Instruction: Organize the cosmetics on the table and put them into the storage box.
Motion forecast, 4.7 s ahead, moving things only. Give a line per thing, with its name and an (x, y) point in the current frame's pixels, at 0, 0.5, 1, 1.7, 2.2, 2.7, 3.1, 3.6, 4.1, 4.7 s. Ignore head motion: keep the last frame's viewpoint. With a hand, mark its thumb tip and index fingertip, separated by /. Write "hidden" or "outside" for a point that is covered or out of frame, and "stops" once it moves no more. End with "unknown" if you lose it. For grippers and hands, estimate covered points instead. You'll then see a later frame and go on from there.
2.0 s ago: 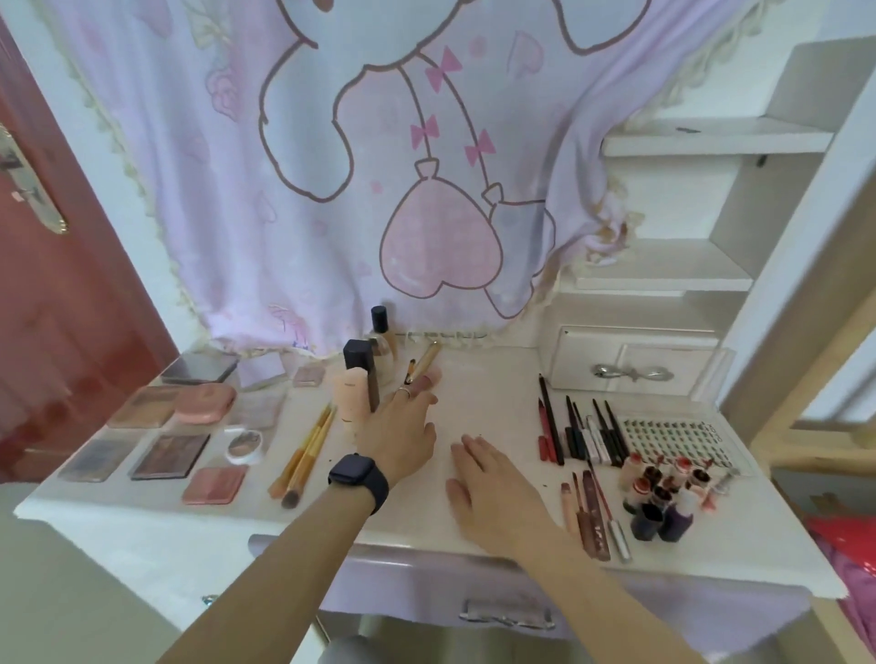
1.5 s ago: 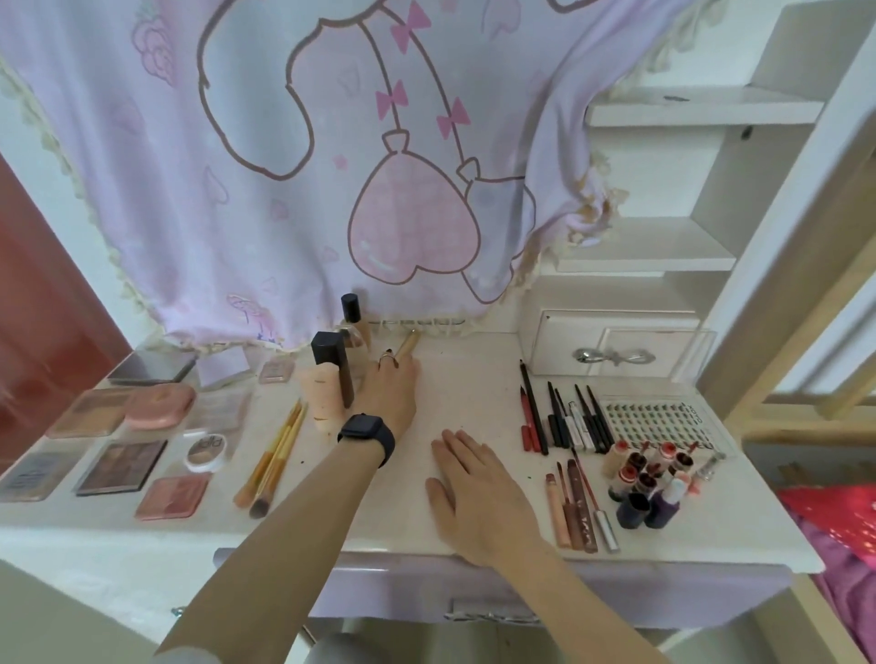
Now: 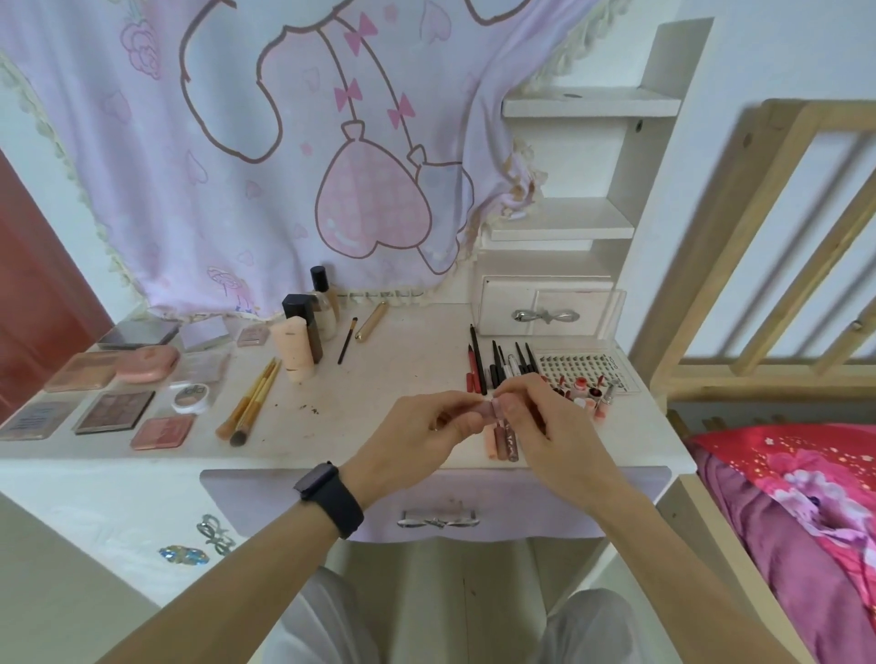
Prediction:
pink lip gloss bottle: (476, 412) (467, 389) (473, 379) (472, 371) (471, 371) (483, 376) (482, 377) (487, 376) (463, 374) (470, 369)
pink lip gloss cap with applicator: hidden (493, 387) hidden hidden hidden (520, 371) (517, 373) (527, 370) (552, 352) (535, 356)
left hand: (482, 413)/(490, 403) (466, 394)/(477, 382) (471, 383)/(486, 373) (471, 374)/(482, 360) (469, 376)/(484, 364) (474, 379)/(486, 367) (474, 380)/(485, 368) (479, 376)/(488, 368) (458, 373)/(471, 367) (464, 369)/(479, 362)
right hand: (507, 398)/(495, 400) (490, 377)/(486, 372) (489, 354)/(495, 371) (491, 346)/(492, 353) (494, 354)/(492, 365) (516, 386)/(502, 356) (512, 374)/(509, 368) (518, 382)/(514, 363) (544, 354)/(540, 338) (525, 359)/(522, 341)

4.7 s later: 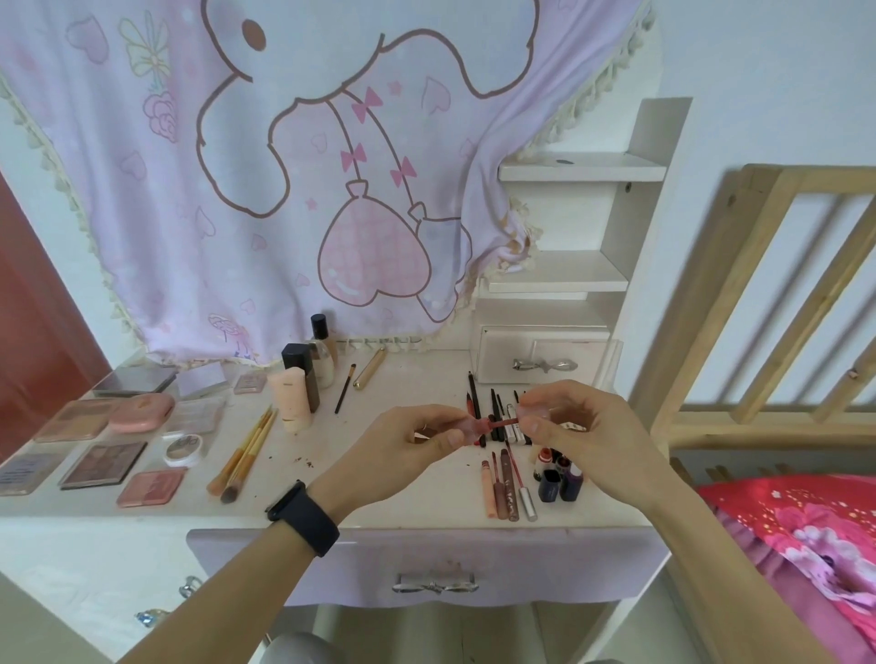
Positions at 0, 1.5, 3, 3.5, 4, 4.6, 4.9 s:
pink lip gloss bottle: (468, 429) (612, 504) (603, 484) stops
pink lip gloss cap with applicator: (534, 416) (629, 496) (619, 483) stops
gold mascara tube: (370, 368) (370, 368) (370, 368) (370, 368) (370, 368) (390, 370) (408, 383)
left hand: (462, 429)/(478, 420) (623, 511)/(605, 489) (605, 523)/(593, 492) (443, 451)/(436, 427) (372, 403)/(375, 383) (368, 374)/(375, 372) (378, 391)/(390, 376)
right hand: (524, 419)/(521, 401) (630, 498)/(622, 485) (638, 514)/(636, 483) (545, 480)/(530, 453) (387, 458)/(391, 429) (386, 464)/(393, 433) (430, 398)/(439, 399)

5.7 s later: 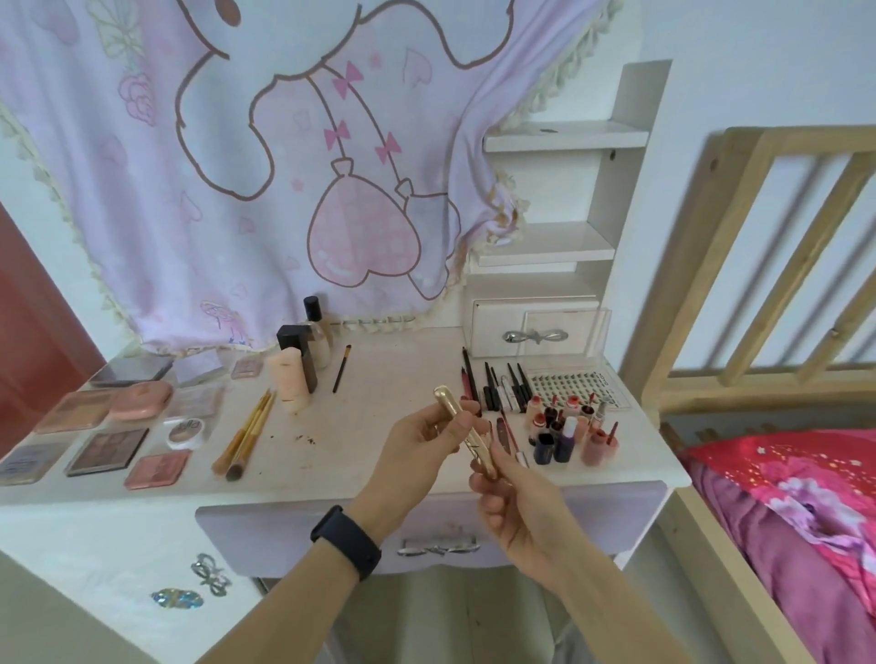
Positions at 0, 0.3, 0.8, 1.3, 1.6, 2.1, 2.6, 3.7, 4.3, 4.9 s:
gold mascara tube: (460, 422) (473, 430) (457, 434) (449, 426) (448, 415) (441, 411) (437, 399) (433, 396) (426, 403) (420, 408)
gold mascara cap with wand: (483, 463) (485, 454) (487, 440) (489, 426) (484, 417) (479, 411) (489, 397) (511, 394) (519, 399) (517, 408)
left hand: (468, 411)/(479, 408) (474, 438)/(488, 417) (464, 437)/(475, 416) (460, 426)/(473, 411) (452, 418)/(465, 400) (448, 413)/(461, 400) (444, 397)/(457, 384) (442, 394)/(456, 384) (436, 399)/(451, 392) (428, 403)/(443, 399)
right hand: (483, 444)/(465, 465) (507, 397)/(503, 437) (495, 412)/(489, 438) (496, 411)/(489, 415) (491, 403)/(486, 411) (479, 396)/(477, 418) (481, 397)/(480, 392) (497, 387)/(488, 396) (507, 401)/(497, 390) (506, 413)/(494, 396)

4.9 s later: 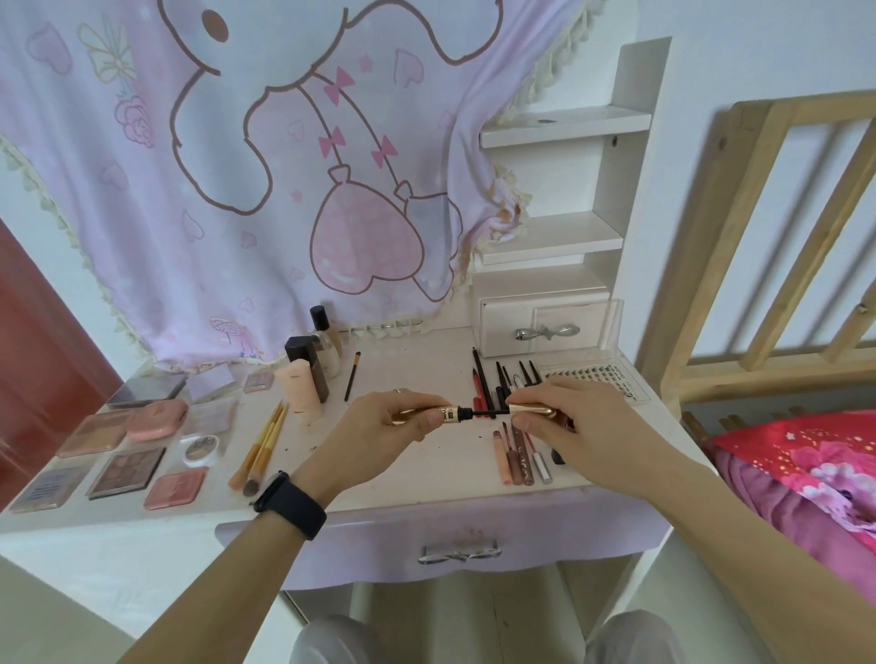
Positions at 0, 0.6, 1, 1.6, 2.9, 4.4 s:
gold mascara tube: (431, 415) (410, 401) (419, 400) (398, 382) (441, 399) (453, 397)
gold mascara cap with wand: (530, 409) (555, 393) (538, 399) (519, 382) (459, 392) (466, 398)
left hand: (439, 410)/(454, 405) (412, 398)/(425, 391) (422, 398)/(437, 391) (397, 379)/(407, 371) (436, 398)/(432, 395) (362, 387)/(359, 380)
right hand: (519, 416)/(506, 398) (549, 397)/(537, 381) (533, 400)/(519, 385) (528, 392)/(520, 381) (456, 389)/(468, 391) (410, 436)/(408, 418)

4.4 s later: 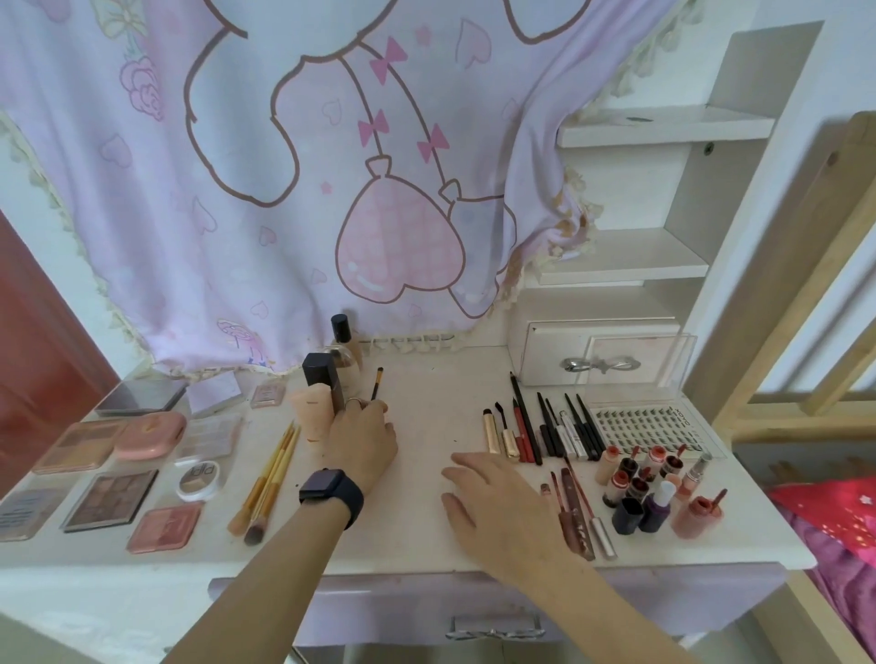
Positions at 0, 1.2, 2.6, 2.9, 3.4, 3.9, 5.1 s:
thin black makeup brush: (376, 386) (451, 397) (303, 506) (298, 495) (281, 491) stops
peach squeeze tube: (313, 412) (313, 412) (313, 412) (313, 412) (313, 412) (313, 412) (385, 456)
small peach tube cap: (323, 444) (323, 444) (323, 444) (323, 444) (323, 444) (323, 444) (432, 469)
left hand: (387, 415)/(383, 405) (430, 436)/(438, 427) (242, 487)/(239, 466) (251, 533)/(243, 487) (253, 534)/(250, 493) (246, 541)/(260, 499) (374, 452)/(374, 450)
right hand: (447, 488)/(443, 462) (450, 477)/(445, 451) (334, 530)/(326, 549) (299, 513)/(296, 527) (257, 514)/(288, 497) (271, 504)/(287, 491) (436, 472)/(432, 461)

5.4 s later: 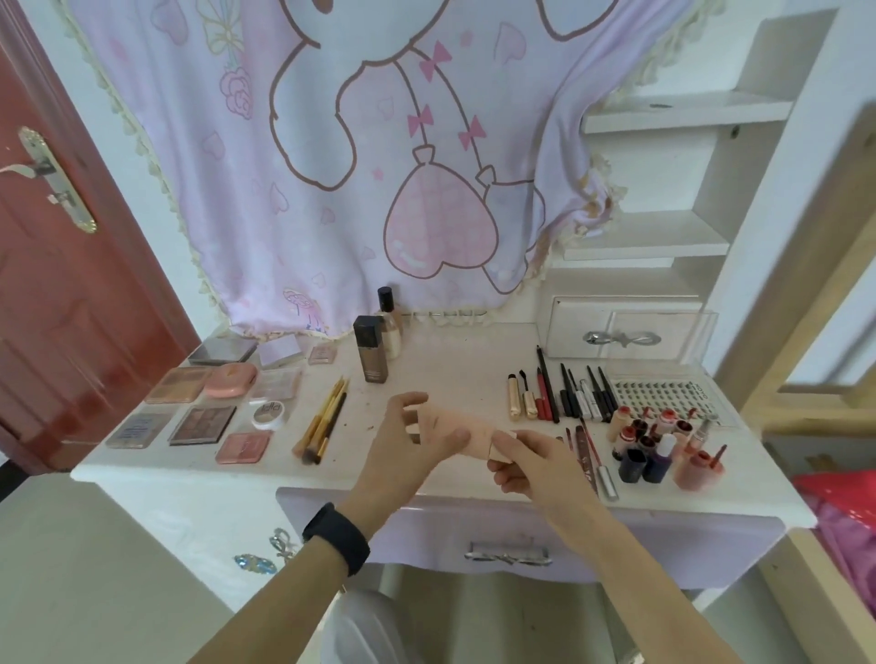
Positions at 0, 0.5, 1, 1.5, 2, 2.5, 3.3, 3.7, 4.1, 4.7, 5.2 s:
peach squeeze tube: (457, 433) (466, 432) (453, 427) (444, 427) (430, 410) (441, 356) (450, 347) stops
small peach tube cap: (501, 446) (503, 431) (487, 428) (486, 418) (490, 411) (473, 343) (472, 332) stops
square foundation bottle with black cap: (371, 349) (371, 349) (371, 349) (371, 349) (371, 349) (371, 349) (371, 349) (371, 349) (371, 349) (368, 349) (445, 427)
left hand: (467, 431)/(432, 394) (456, 440)/(465, 411) (442, 428)/(451, 405) (435, 429)/(444, 405) (428, 409)/(431, 400) (441, 341)/(439, 352) (442, 334)/(435, 346) (437, 341)/(426, 334) (375, 370)/(341, 351) (378, 367)/(366, 366) (426, 455)/(425, 414)
right hand: (496, 435)/(488, 446) (496, 429)/(494, 424) (486, 423)/(484, 425) (478, 428)/(478, 408) (484, 421)/(495, 406) (469, 342)/(474, 332) (474, 337)/(474, 333) (474, 342)/(475, 321) (444, 434)/(442, 414) (442, 453)/(444, 424) (457, 408)/(459, 417)

